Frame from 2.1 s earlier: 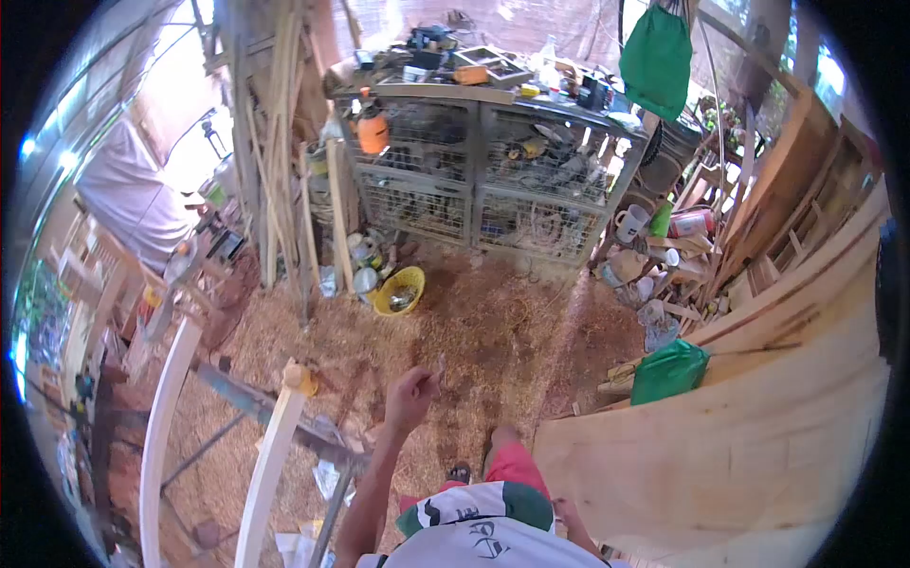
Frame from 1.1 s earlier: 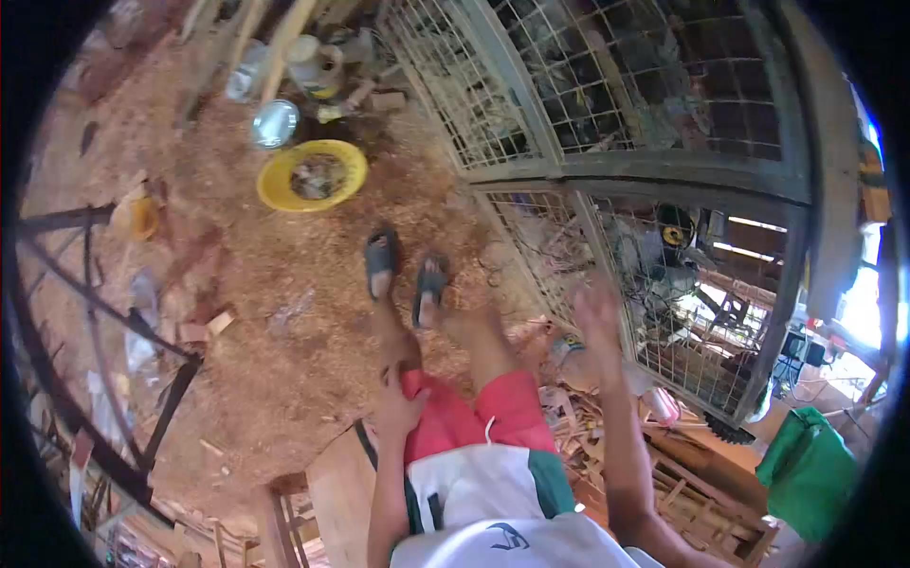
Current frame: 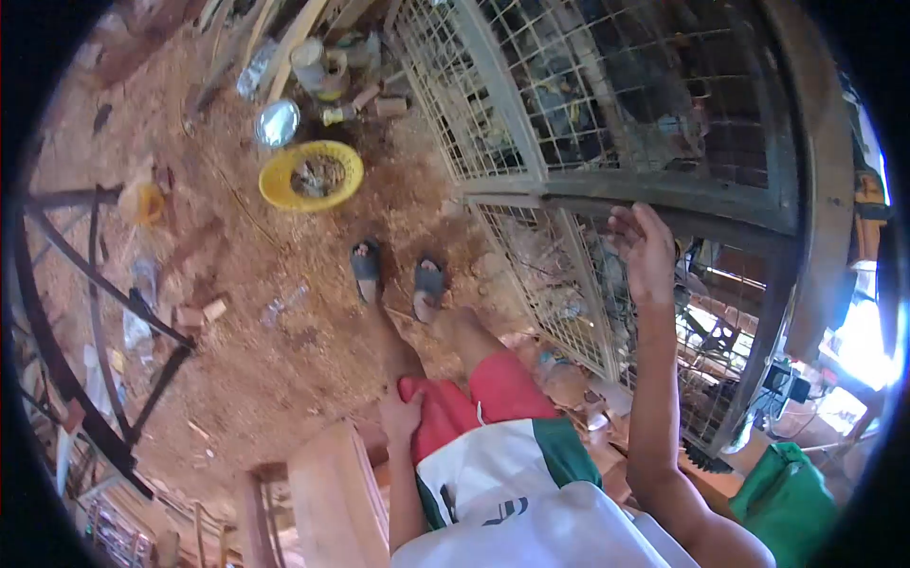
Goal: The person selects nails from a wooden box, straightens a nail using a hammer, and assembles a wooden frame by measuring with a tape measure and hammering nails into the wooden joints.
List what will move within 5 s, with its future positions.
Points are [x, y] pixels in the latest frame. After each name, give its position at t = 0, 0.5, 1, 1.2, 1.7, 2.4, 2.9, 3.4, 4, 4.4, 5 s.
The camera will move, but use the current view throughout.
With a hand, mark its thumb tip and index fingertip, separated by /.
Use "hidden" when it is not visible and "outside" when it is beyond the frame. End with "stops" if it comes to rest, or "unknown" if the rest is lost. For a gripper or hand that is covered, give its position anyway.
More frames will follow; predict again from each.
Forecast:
short wooden dowel: hidden hidden [851, 245] [851, 245] [851, 245] [851, 245] [846, 269] [835, 300] stops
left hand: [420, 389]/[397, 375] [376, 335]/[361, 318] unknown
right hand: [638, 208]/[630, 205] [623, 449]/[599, 406] [845, 362]/[848, 357] [855, 322]/[858, 317] [852, 293]/[854, 295] [856, 286]/[861, 274] [854, 301]/[859, 292] [853, 278]/[860, 262] [864, 269]/[863, 257] [874, 276]/[876, 269] [863, 276]/[869, 268]

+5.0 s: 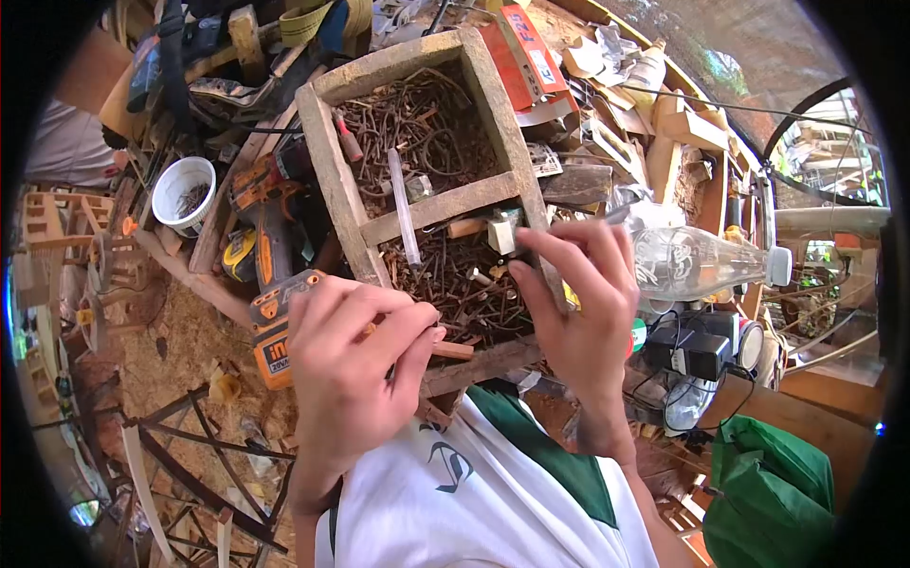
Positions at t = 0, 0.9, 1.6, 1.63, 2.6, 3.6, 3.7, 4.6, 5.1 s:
wooden two-compartment nail box: [434, 210] [441, 206] [433, 203] [434, 202] [444, 208] [453, 203] stops
small white electrical switch: [503, 233] [436, 317] stops
left hand: [428, 329]/[427, 312] [430, 316]/[448, 291] [431, 252]/[445, 228] [435, 252]/[451, 229] [447, 316]/[474, 274] [465, 300]/[468, 288] [461, 300]/[468, 289] [495, 403]/[479, 382] [413, 318]/[422, 309]
right hand: [522, 262]/[532, 234] [533, 300]/[535, 268] [520, 306]/[512, 278] [520, 306]/[513, 279] [530, 327]/[533, 291] [532, 321]/[542, 294] [531, 327]/[539, 303] [507, 381]/[511, 363] [519, 343]/[521, 325]

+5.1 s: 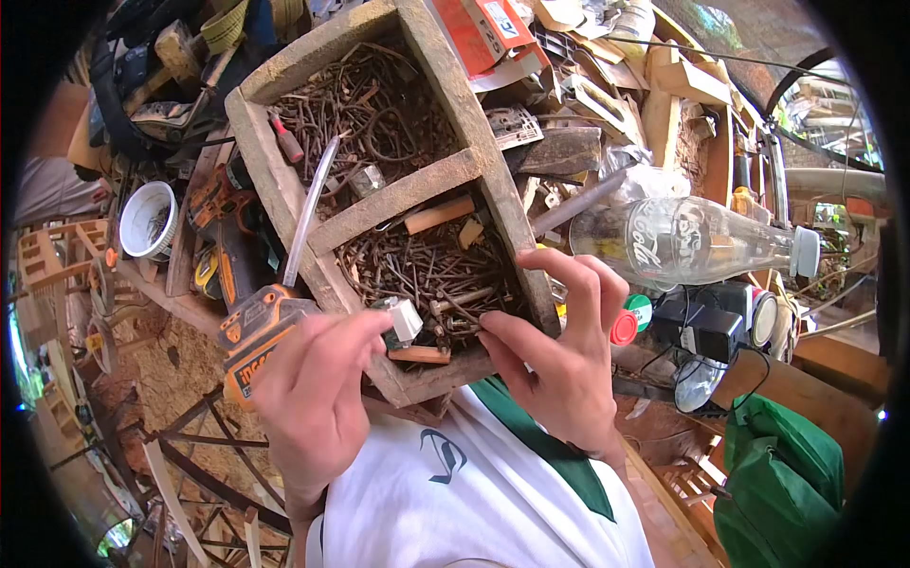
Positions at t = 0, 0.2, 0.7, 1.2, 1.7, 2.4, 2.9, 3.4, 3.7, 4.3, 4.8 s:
wooden two-compartment nail box: [395, 202] [395, 201] [417, 190] [409, 197] [394, 200] [379, 192] [372, 188] stops
clear plastic pen tube: [310, 210] [310, 210] [310, 210] [310, 210] [310, 210] [310, 210] [310, 210] [312, 156] [304, 165] stops
short wooden dowel: [439, 214] [439, 214] [439, 214] [453, 256] [479, 317] stops
left hand: [365, 338]/[371, 330] [401, 308]/[414, 280] [406, 321]/[421, 292] [399, 286]/[426, 239] [440, 324]/[452, 275] [282, 224]/[295, 147] [295, 141]/[319, 106] [275, 191]/[314, 133] [276, 185]/[322, 118] [321, 128]/[343, 97] [316, 132]/[326, 99]
right hand: [500, 345]/[498, 328] [490, 378]/[476, 354] [565, 335]/[571, 320] [540, 339]/[539, 322] [529, 334]/[528, 315] [521, 311]/[543, 238] [517, 305]/[533, 225] [516, 304]/[528, 222] stops

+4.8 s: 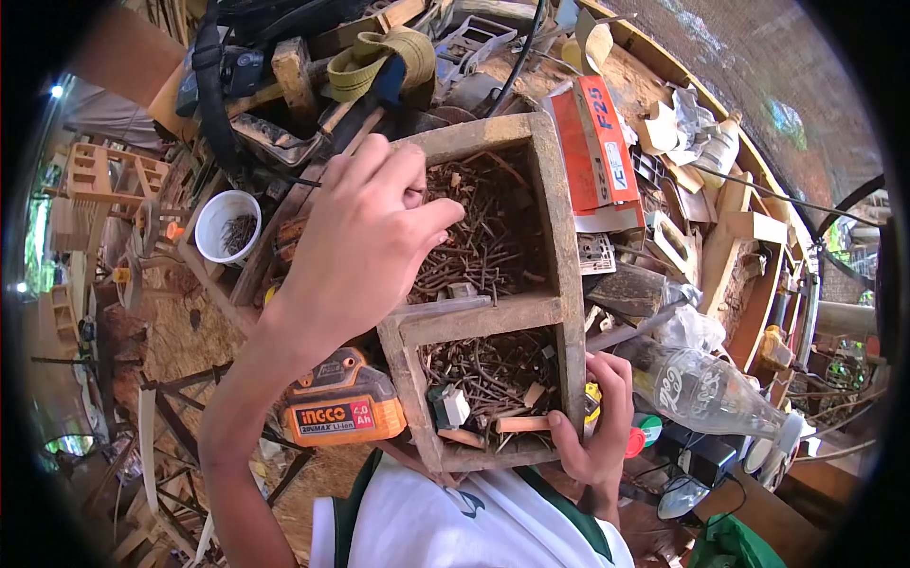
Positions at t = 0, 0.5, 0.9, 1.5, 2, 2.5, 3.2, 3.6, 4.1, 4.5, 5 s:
small bunch of rusty nails: hidden hidden hidden hidden hidden hidden [359, 224] [358, 250] hidden hidden hidden
left hand: [434, 238]/[451, 213] [407, 206]/[404, 192] [429, 277]/[437, 209] [417, 198]/[427, 121] [442, 260]/[481, 161] [456, 244]/[471, 227] [343, 213]/[385, 185] [352, 234]/[385, 213] [419, 258]/[416, 236] [393, 222]/[395, 209] [397, 223]/[398, 208]

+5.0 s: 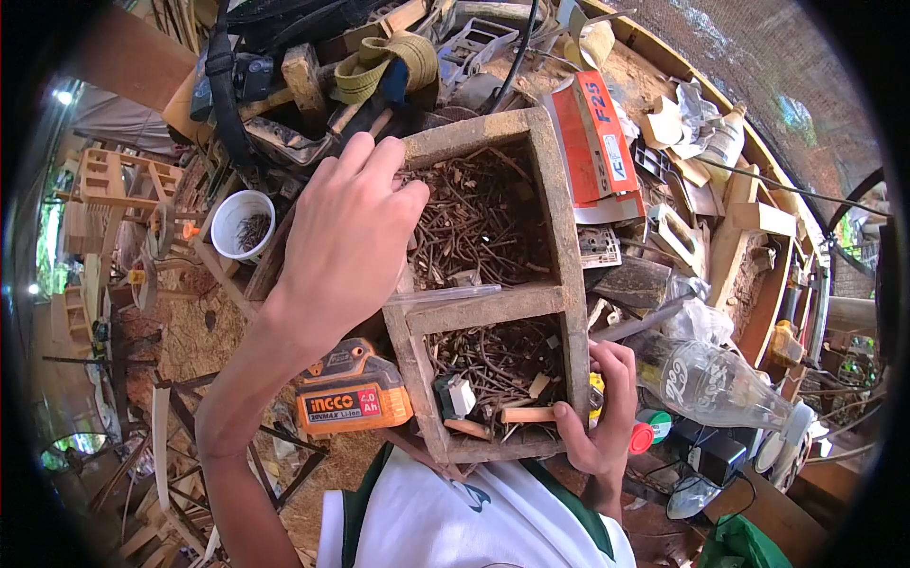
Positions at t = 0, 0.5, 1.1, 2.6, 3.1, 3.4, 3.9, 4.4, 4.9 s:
small bunch of rusty nails: hidden [463, 214] [445, 181] [489, 382] hidden hidden hidden hidden hidden
single rusty nail: hidden hidden hidden [526, 406] [595, 399] [598, 401] [634, 400] [628, 407] [621, 413]
left hand: [403, 216]/[403, 202] [454, 260]/[468, 239] [460, 219]/[476, 202] [463, 405]/[507, 396] [468, 212]/[464, 195] [500, 226]/[484, 212] [492, 262]/[490, 237] [467, 365]/[494, 353] [456, 352]/[502, 331]
right hand: [559, 406]/[590, 343] [560, 406]/[590, 343] [559, 406]/[590, 343] [507, 419]/[525, 385] [587, 408]/[616, 361] [588, 411]/[604, 373] [618, 403]/[632, 383] [644, 411]/[652, 402] [647, 414]/[653, 402]

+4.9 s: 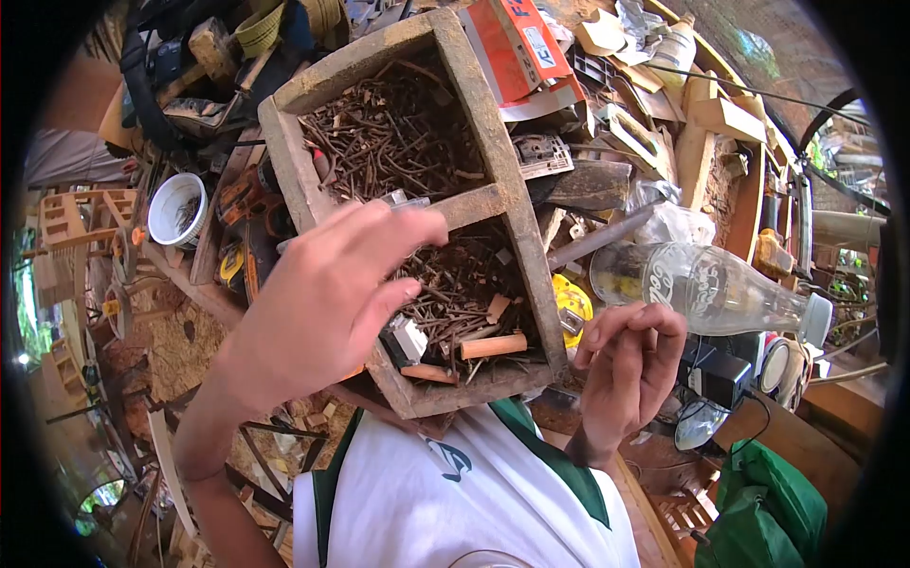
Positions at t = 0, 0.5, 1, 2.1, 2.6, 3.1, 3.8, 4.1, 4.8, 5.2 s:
left hand: [387, 281]/[431, 244] [340, 227]/[428, 218] [402, 325]/[433, 259] [409, 277]/[436, 210] [410, 271]/[438, 194] [440, 181]/[460, 134] [430, 259]/[457, 197] [415, 267]/[443, 202] [395, 295]/[456, 216] [406, 292]/[454, 213]
right hand: [633, 328]/[637, 312] [619, 324]/[617, 296] [621, 335]/[619, 307] [489, 385]/[485, 351] [493, 384]/[481, 353] [507, 386]/[515, 359] [486, 388]/[496, 357] [603, 505]/[613, 486] [755, 209]/[756, 207] [741, 195]/[746, 186]

